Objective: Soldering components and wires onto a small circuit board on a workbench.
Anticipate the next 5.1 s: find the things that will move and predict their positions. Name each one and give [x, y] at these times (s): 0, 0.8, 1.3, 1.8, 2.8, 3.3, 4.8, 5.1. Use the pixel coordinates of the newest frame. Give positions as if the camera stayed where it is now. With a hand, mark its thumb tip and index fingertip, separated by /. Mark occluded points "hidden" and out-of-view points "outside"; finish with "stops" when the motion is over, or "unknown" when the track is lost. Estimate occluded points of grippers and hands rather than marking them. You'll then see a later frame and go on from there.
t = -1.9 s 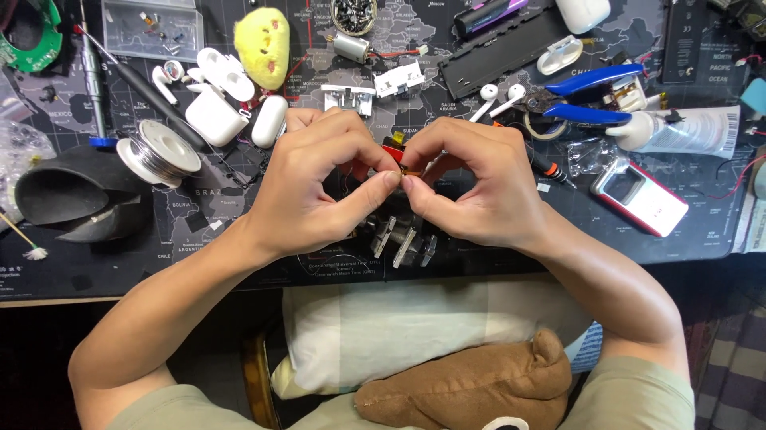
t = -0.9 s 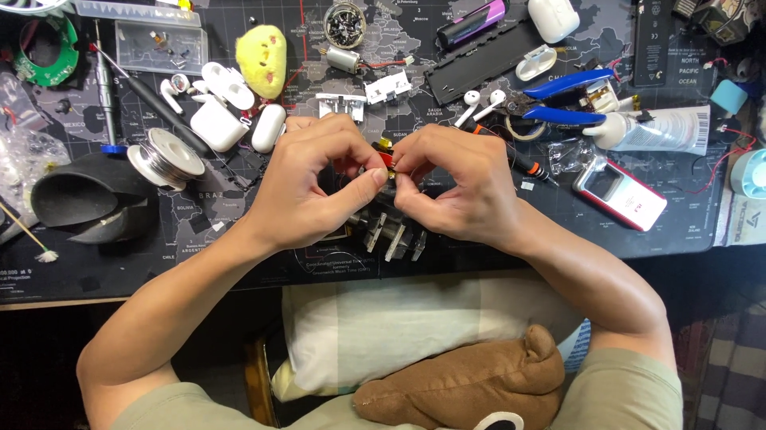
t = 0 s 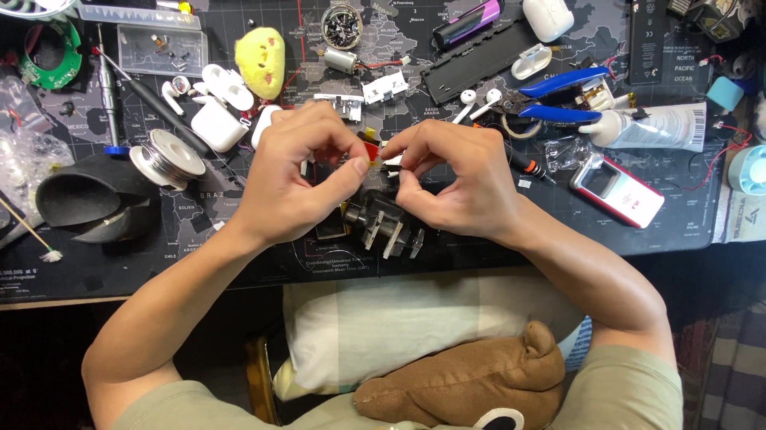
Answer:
small red circuit board with red screen and wired battery: [370, 154] [395, 163] [391, 161] [384, 154] [398, 136] [386, 127] [375, 126] [334, 110]
scrap of yellow tape: [370, 134] hidden hidden hidden [407, 125] [397, 117] [380, 109] [335, 93]
left hand: [368, 159]/[359, 171] [386, 177]/[386, 158] [388, 158]/[379, 156] [381, 147]/[385, 140] [397, 133]/[382, 150] [384, 129]/[385, 149] [370, 124]/[365, 137] [326, 111]/[327, 126]
right hand: [403, 172]/[411, 175] [408, 175]/[401, 168] [397, 169]/[393, 149] [403, 144]/[394, 146] [438, 144]/[426, 139] [377, 158]/[383, 140] [382, 143]/[390, 145] [402, 125]/[414, 127]

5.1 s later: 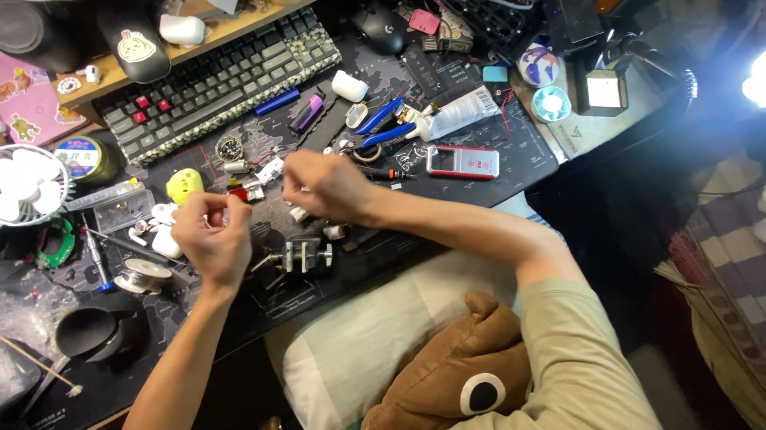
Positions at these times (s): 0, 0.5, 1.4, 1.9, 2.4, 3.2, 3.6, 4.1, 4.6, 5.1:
small red circuit board with red screen and wired battery: [238, 196] [245, 191] [260, 198] [256, 203] [260, 201] [264, 196] [264, 193] [265, 194] hidden hidden
scrap of yellow tape: [235, 185] [248, 177] hidden hidden hidden hidden hidden hidden hidden [270, 183]
left hand: [234, 199]/[237, 207] [246, 190]/[253, 200] [268, 197]/[264, 205] [258, 191]/[264, 201] [260, 193]/[264, 202] [269, 194]/[266, 200] [277, 197]/[277, 198] [275, 192]/[274, 199] [278, 192]/[275, 212] [273, 187]/[282, 184]
right hand: [282, 184]/[290, 182] [277, 167]/[289, 171] [270, 194]/[273, 186] [271, 188]/[266, 198] [276, 196]/[277, 196] [277, 187]/[273, 190] [274, 185]/[271, 189] [275, 186]/[271, 190] [278, 185]/[292, 193] [281, 176]/[289, 182]

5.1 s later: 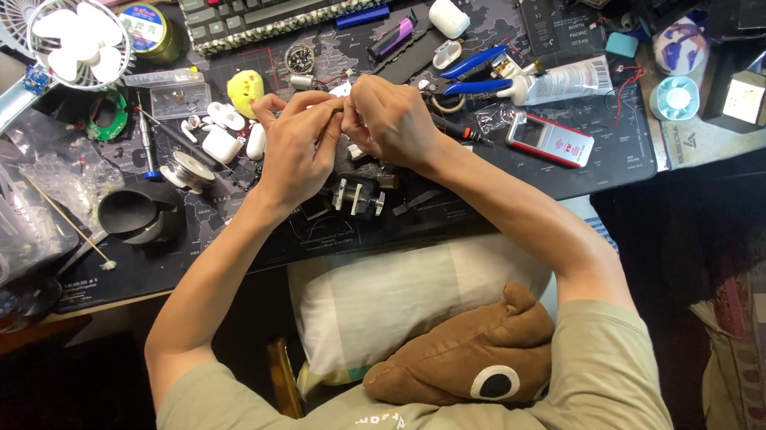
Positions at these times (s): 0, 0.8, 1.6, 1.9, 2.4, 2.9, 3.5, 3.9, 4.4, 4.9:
small black and metal vise: [354, 196] [354, 196] [354, 196] [369, 228] [333, 171] outside outside outside [484, 1] [484, 1]
scrap of yellow tape: [339, 109] hidden [366, 117] [371, 113] hidden hidden hidden hidden hidden [366, 117]
left hand: [342, 115]/[351, 113] [331, 122]/[337, 101] [324, 137]/[339, 112] [362, 265]/[397, 201] [340, 190]/[331, 136] [525, 10]/outside [505, 2]/outside [513, 15]/outside [324, 14]/outside [305, 115]/[309, 111]
right hand: [352, 105]/[360, 114] [432, 32]/[431, 56] [372, 107]/[368, 98] [373, 111]/[373, 109] [371, 113]/[377, 117] [379, 105]/[369, 78] [378, 103]/[353, 76] [372, 108]/[364, 91] [367, 103]/[379, 101] [373, 107]/[373, 106]

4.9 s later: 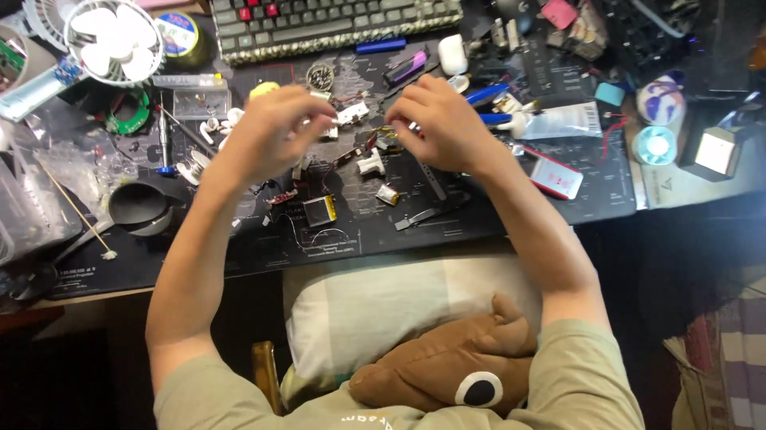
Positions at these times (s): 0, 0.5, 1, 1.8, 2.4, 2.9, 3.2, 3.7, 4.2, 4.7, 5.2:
small red circuit board with red screen and wired battery: [349, 155] [349, 155] [349, 155] [349, 155] [350, 146] [338, 140] [337, 142] [339, 145] [352, 153] [356, 161] [365, 159]
left hand: [329, 123]/[333, 120] [364, 153]/[379, 127] [353, 146]/[357, 125] [325, 111]/[346, 102] [344, 152]/[336, 149] [334, 141]/[344, 147] [330, 144]/[344, 148] [335, 140]/[353, 143] [342, 146]/[346, 135] [345, 150]/[343, 137] [343, 145]/[337, 131]
right hand: [392, 122]/[392, 122] [393, 151]/[395, 139] [387, 130]/[389, 125] [377, 126]/[376, 119] [373, 130]/[373, 122] [373, 134]/[369, 126] [367, 143]/[367, 136] [363, 152]/[362, 144] [362, 156]/[372, 133] [359, 166]/[357, 153] [364, 166]/[361, 154]

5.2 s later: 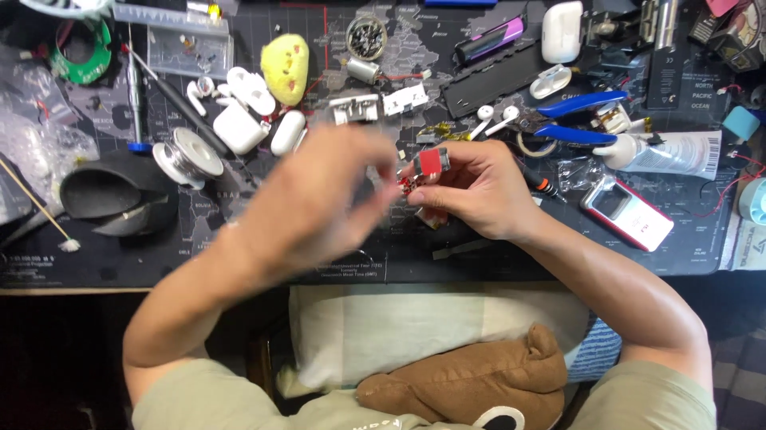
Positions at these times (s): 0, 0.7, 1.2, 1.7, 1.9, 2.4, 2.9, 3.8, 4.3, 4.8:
left hand: [392, 183]/[389, 170] [404, 193]/[407, 197] [402, 185]/[387, 210] [404, 190]/[387, 223] [403, 192]/[389, 223] [409, 195]/[415, 167] [405, 188]/[432, 177] [396, 178]/[421, 141] [408, 164]/[418, 162] [410, 167]/[424, 154]
right hand: [410, 197]/[407, 177] [408, 198]/[427, 188] [414, 205]/[428, 186] [417, 211]/[428, 191] [416, 212]/[428, 191] [421, 206]/[424, 183] [419, 196]/[417, 191] [418, 172]/[419, 165] [418, 164]/[416, 165] [416, 159]/[412, 157]

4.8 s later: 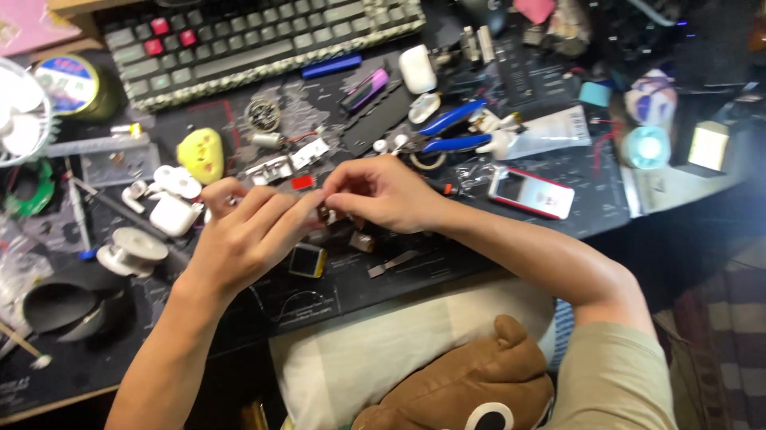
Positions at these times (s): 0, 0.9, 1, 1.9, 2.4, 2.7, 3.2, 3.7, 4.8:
small red circuit board with red screen and wired battery: [323, 211] [318, 207] [318, 207] [318, 208] [316, 212] [319, 223] [320, 233] stops
left hand: [315, 207]/[319, 194] [319, 213]/[308, 192] [318, 211]/[307, 191] [322, 212]/[313, 191] [318, 215]/[311, 192] [318, 230]/[312, 200] [318, 239]/[312, 206] stops
right hand: [324, 200]/[321, 199] [331, 199]/[321, 192] [330, 200]/[321, 193] [341, 174]/[319, 173] [338, 203]/[330, 192] [338, 220]/[330, 209] [329, 236]/[325, 233] [331, 230]/[330, 230] [334, 232]/[334, 229]

